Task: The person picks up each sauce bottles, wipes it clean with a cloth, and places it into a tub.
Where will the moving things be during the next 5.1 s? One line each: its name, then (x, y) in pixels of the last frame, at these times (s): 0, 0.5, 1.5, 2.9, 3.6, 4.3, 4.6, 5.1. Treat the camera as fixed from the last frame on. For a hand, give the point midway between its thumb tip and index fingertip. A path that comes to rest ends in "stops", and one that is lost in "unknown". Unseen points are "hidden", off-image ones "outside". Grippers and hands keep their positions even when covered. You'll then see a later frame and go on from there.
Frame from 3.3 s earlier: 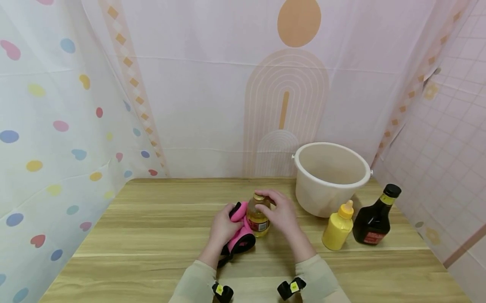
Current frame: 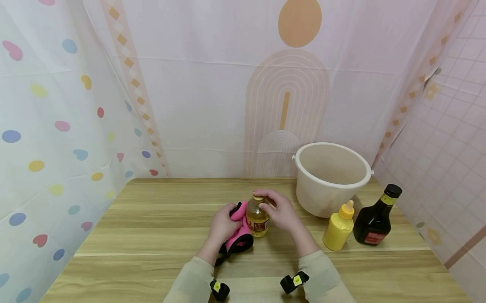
pink cloth with black trim: (241, 229) (236, 227) (243, 214) (244, 219) (242, 226) (240, 231) (235, 231) (225, 228)
left hand: (231, 216) (226, 215) (232, 201) (231, 211) (229, 215) (227, 219) (224, 219) (215, 217)

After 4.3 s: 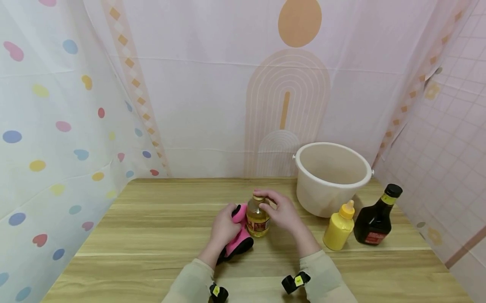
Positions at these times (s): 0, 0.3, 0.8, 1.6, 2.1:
pink cloth with black trim: (241, 231) (235, 231) (225, 228) stops
left hand: (228, 219) (224, 219) (215, 217) (209, 219) (210, 220)

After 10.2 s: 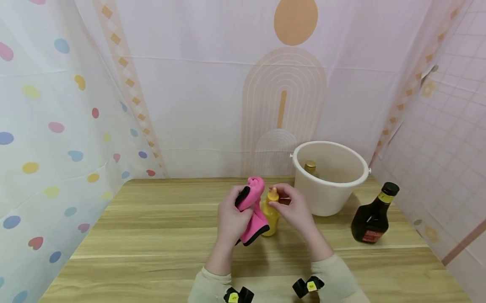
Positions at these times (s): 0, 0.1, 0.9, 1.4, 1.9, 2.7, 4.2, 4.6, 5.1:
pink cloth with black trim: (253, 211) (252, 211) (248, 212) (251, 215) (250, 219) (245, 226) (243, 232) (235, 224) (244, 217)
yellow squeeze bottle: (270, 215) (269, 216) (261, 218) stops
left hand: (241, 198) (240, 197) (235, 196) (239, 201) (239, 204) (235, 209) (232, 219) (224, 207) (233, 200)
right hand: (258, 196) (256, 196) (246, 197) stops

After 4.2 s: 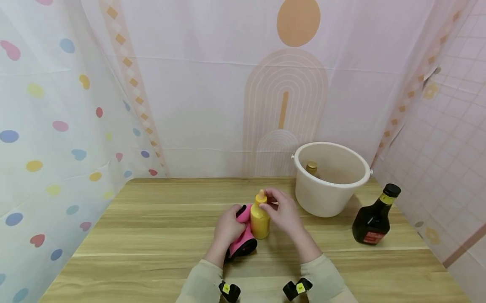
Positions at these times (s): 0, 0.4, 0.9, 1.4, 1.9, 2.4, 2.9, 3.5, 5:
pink cloth with black trim: (245, 232) (236, 224) (246, 217) (252, 220) (249, 224) (247, 226) (246, 227) (245, 234) (239, 240)
left hand: (233, 219) (225, 207) (234, 200) (239, 204) (239, 207) (236, 210) (235, 212) (235, 217) (229, 228)

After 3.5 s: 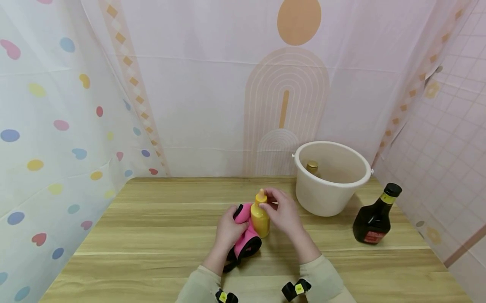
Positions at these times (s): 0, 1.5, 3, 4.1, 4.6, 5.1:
pink cloth with black trim: (245, 233) (239, 239) (226, 229) (232, 221) (243, 213) (249, 214)
left hand: (235, 217) (230, 228) (215, 215) (221, 206) (232, 198) (238, 198)

